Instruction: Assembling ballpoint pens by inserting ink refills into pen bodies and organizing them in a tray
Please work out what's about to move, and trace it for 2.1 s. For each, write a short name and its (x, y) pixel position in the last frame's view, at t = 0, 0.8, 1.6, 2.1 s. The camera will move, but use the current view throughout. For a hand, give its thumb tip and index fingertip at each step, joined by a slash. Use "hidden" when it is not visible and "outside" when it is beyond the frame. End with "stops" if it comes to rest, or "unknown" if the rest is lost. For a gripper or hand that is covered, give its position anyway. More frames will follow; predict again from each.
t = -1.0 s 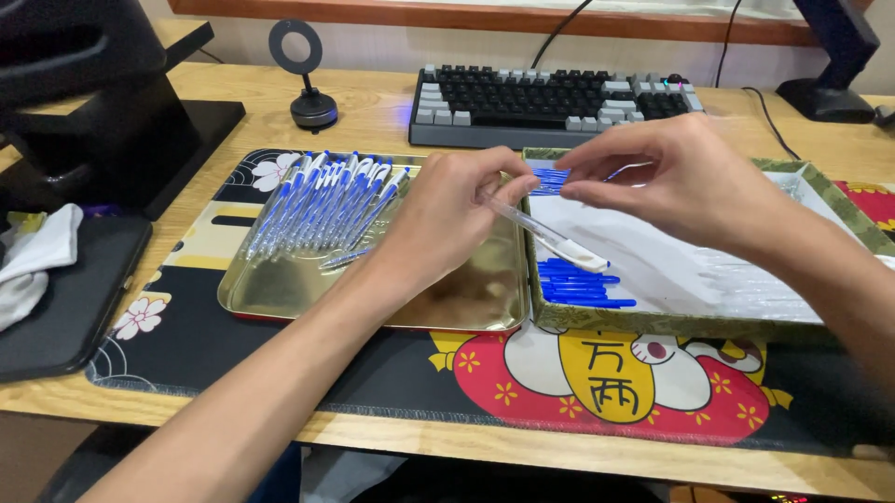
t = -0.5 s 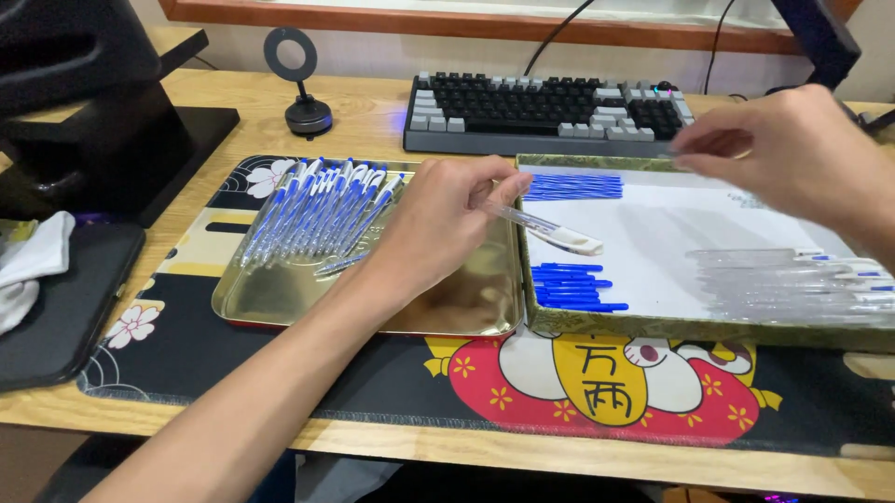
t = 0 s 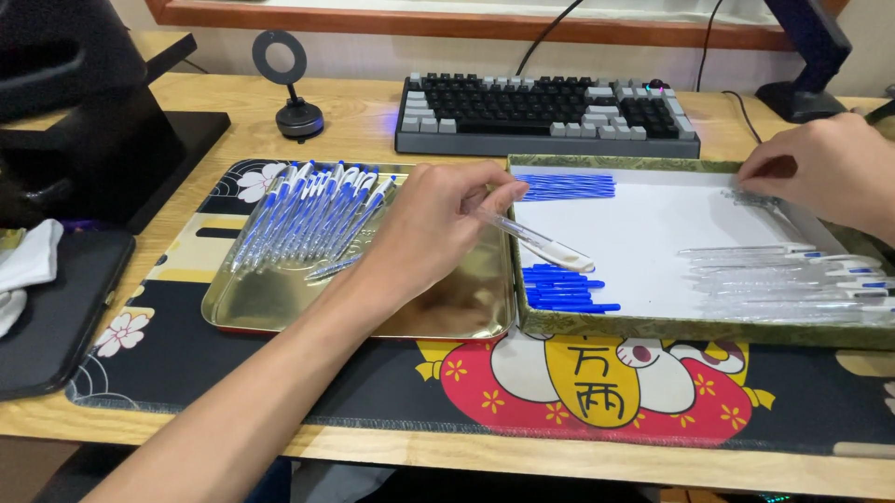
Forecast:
clear pen barrel with white clip: (536, 240) (533, 229) (805, 264) (777, 261)
left hand: (524, 196)/(523, 207) (511, 188)/(494, 222) (504, 185)/(493, 218) (428, 197)/(409, 175)
right hand: (749, 185)/(745, 184) (561, 234)/(552, 233) (787, 259)/(768, 257) (695, 197)/(721, 216)

